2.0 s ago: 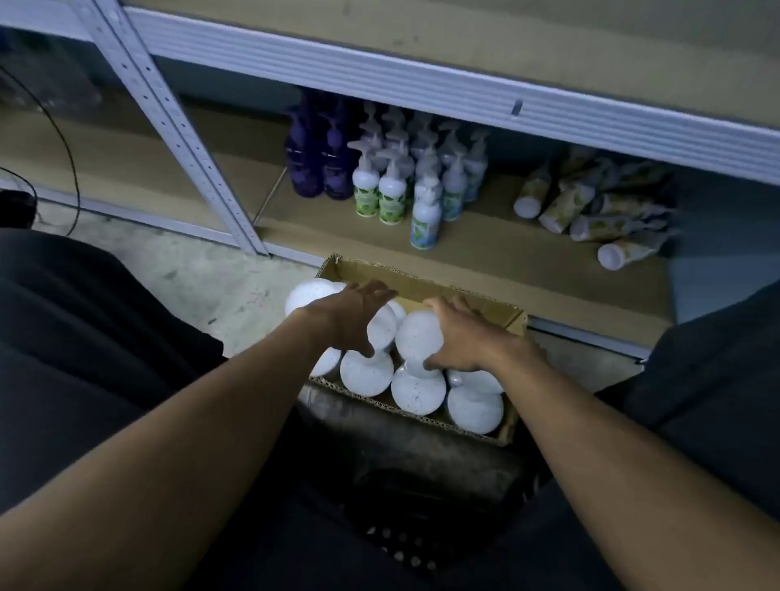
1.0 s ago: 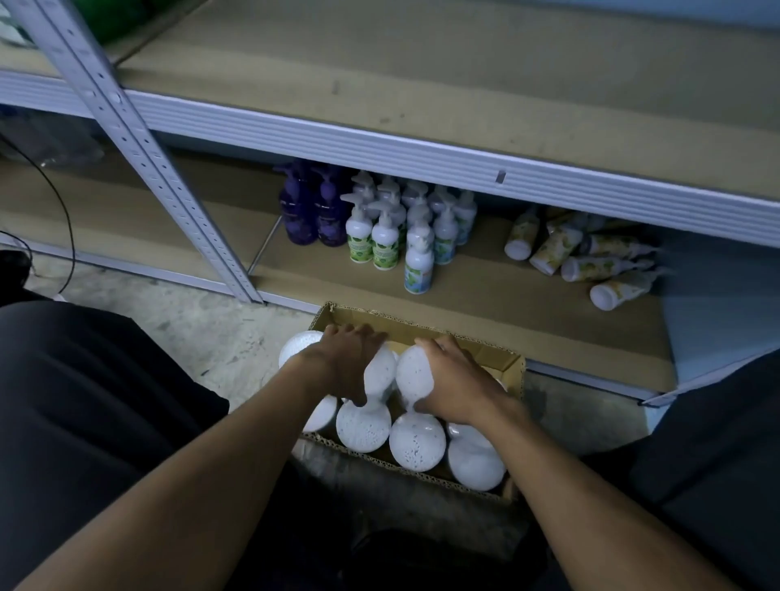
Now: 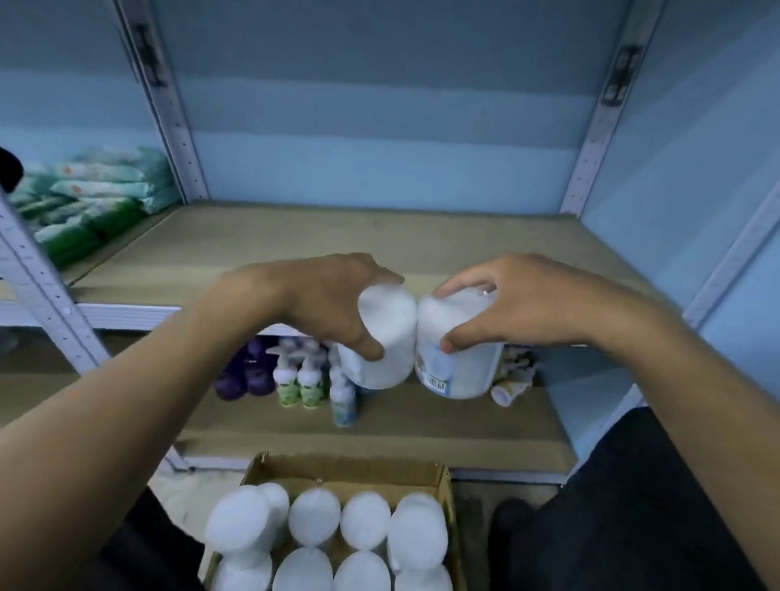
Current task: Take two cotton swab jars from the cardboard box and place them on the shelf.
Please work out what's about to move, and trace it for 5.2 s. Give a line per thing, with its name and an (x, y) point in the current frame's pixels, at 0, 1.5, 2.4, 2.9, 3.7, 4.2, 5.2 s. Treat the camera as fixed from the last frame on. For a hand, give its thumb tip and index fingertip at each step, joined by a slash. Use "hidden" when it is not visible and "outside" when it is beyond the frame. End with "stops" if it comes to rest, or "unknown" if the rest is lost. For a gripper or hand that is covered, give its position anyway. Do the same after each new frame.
white cotton swab jar: (383, 338) (500, 266) (517, 227) (521, 218) (524, 208) (525, 205) (502, 217)
white cotton swab jar: (457, 345) (547, 270) (552, 227) (554, 219) (555, 210) (556, 208) (541, 217)
left hand: (385, 355)/(409, 276) (498, 274)/(518, 235) (519, 233)/(528, 202) (523, 219)/(530, 192) (530, 207)/(536, 181) (531, 204)/(537, 178) (468, 264)/(472, 230)
right hand: (442, 348)/(430, 291) (563, 279)/(539, 237) (570, 225)/(550, 203) (564, 217)/(550, 195) (561, 210)/(552, 186) (561, 206)/(552, 184) (491, 249)/(491, 210)

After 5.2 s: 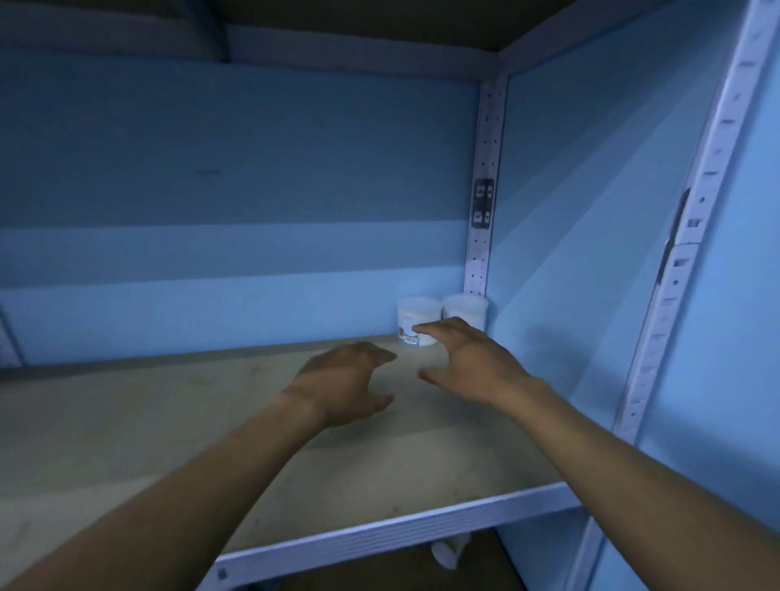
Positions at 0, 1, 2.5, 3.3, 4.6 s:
white cotton swab jar: hidden outside outside outside (316, 432)
white cotton swab jar: hidden outside outside outside (370, 448)
left hand: (394, 394)/(397, 349) outside outside outside/(225, 556) (350, 400)/(352, 367)
right hand: (419, 372)/(415, 324) outside outside outside/(269, 551) (369, 413)/(384, 372)

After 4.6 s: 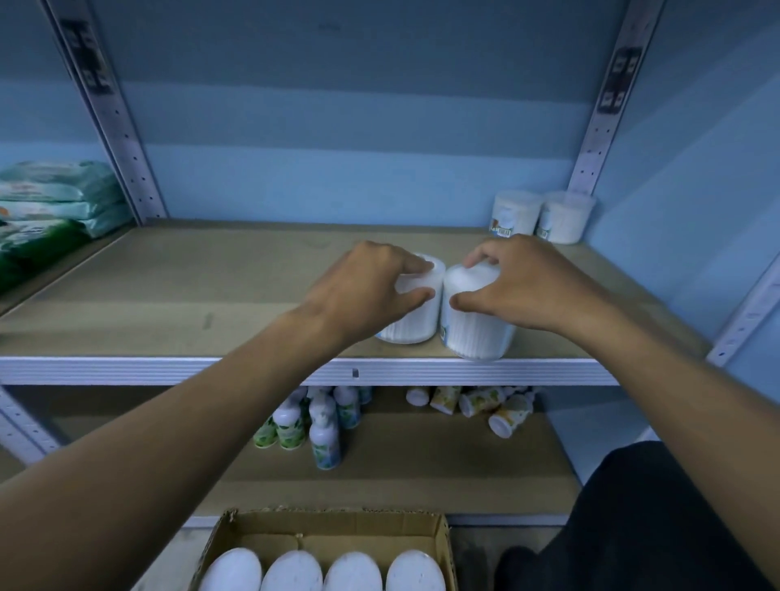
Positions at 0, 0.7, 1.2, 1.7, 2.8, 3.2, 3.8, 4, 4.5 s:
white cotton swab jar: (413, 301) (416, 284) (423, 253) (428, 237) (432, 219) (427, 215) stops
white cotton swab jar: (475, 313) (467, 291) (466, 258) (466, 239) (468, 220) (474, 216) stops
left hand: (429, 289)/(428, 260) (419, 289)/(430, 249) (427, 258)/(431, 224) (435, 235)/(437, 204) (441, 215)/(442, 188) (438, 213)/(439, 172) (393, 258)/(397, 236) (360, 310)/(368, 282) (334, 502)/(344, 468)
right hand: (448, 301)/(461, 267) (490, 285)/(466, 253) (482, 256)/(465, 224) (481, 233)/(466, 209) (473, 216)/(465, 191) (470, 223)/(467, 183) (428, 266)/(430, 230) (404, 317)/(401, 280) (375, 507)/(368, 464)

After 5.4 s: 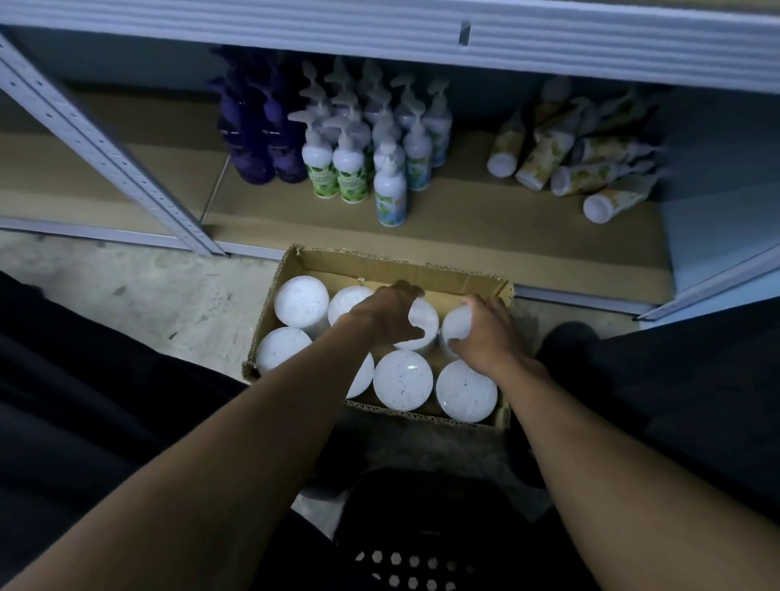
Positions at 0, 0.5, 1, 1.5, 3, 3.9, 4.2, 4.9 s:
white cotton swab jar: (418, 324) (421, 323) (424, 316) (413, 281) outside outside outside outside
white cotton swab jar: (458, 330) (457, 330) (453, 319) (467, 291) outside outside outside outside
left hand: (419, 333)/(419, 290) (427, 347)/(418, 288) (429, 343)/(419, 283) (429, 305)/(411, 248) outside outside outside outside
right hand: (448, 338)/(461, 298) (451, 351)/(456, 304) (444, 340)/(451, 291) (454, 294)/(459, 227) outside outside outside outside

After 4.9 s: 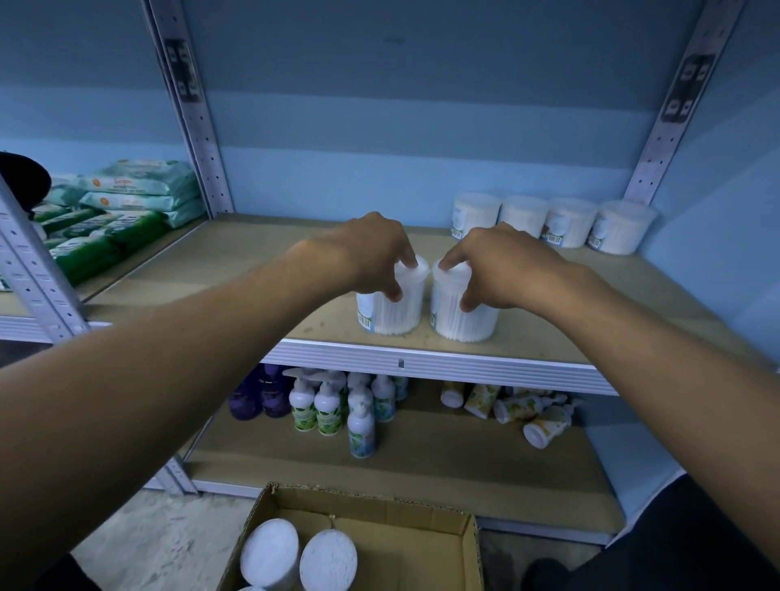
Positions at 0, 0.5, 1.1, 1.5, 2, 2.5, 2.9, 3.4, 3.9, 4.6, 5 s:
white cotton swab jar: (392, 297) (387, 277) (383, 250) (383, 236) (383, 225) (385, 219) stops
white cotton swab jar: (463, 302) (447, 281) (435, 252) (431, 238) (428, 228) (427, 222) (426, 220) stops
left hand: (401, 292)/(414, 255) (394, 272)/(402, 241) (391, 245)/(396, 218) (389, 230)/(393, 209) (392, 217)/(396, 197) (393, 209)/(396, 189) (393, 208)/(395, 189) (393, 204)/(391, 174) (375, 239)/(375, 227) (334, 385)/(344, 339) (323, 482)/(335, 426)
right hand: (463, 306)/(439, 258) (445, 281)/(428, 241) (431, 252)/(423, 222) (427, 236)/(421, 212) (421, 226)/(417, 200) (420, 221)/(419, 191) (421, 219)/(421, 192) (409, 212)/(416, 180) (378, 257)/(393, 224) (376, 395)/(390, 340) (360, 490)/(377, 420)

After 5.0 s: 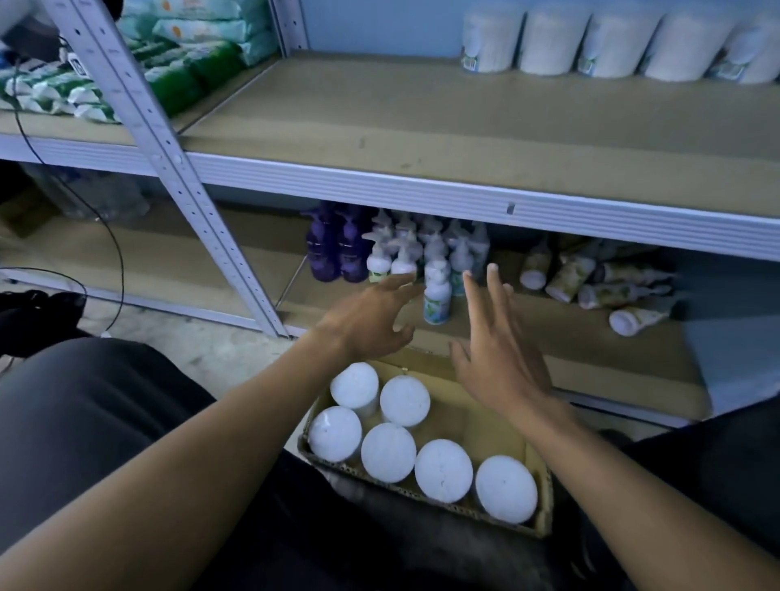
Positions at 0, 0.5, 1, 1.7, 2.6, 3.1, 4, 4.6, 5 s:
white cotton swab jar: (355, 386) (355, 386) (366, 384) (367, 384) (363, 361) (377, 290) (553, 111) (563, 131) (567, 133)
white cotton swab jar: (405, 401) (405, 401) (398, 403) (397, 404) (404, 368) (443, 309) (651, 139) (646, 157) (642, 161)
left hand: (412, 325)/(424, 278) (386, 382)/(387, 343) (370, 403)/(362, 358) (375, 397)/(359, 351) (372, 371)/(355, 325) (404, 295)/(381, 252) (630, 93)/(598, 28) (628, 119)/(603, 52) (595, 133)/(609, 74)
right hand: (450, 336)/(474, 271) (412, 386)/(429, 339) (388, 409)/(396, 366) (382, 408)/(395, 369) (395, 379)/(396, 333) (421, 309)/(422, 259) (650, 95)/(661, 57) (638, 145)/(653, 64) (670, 154)/(657, 70)

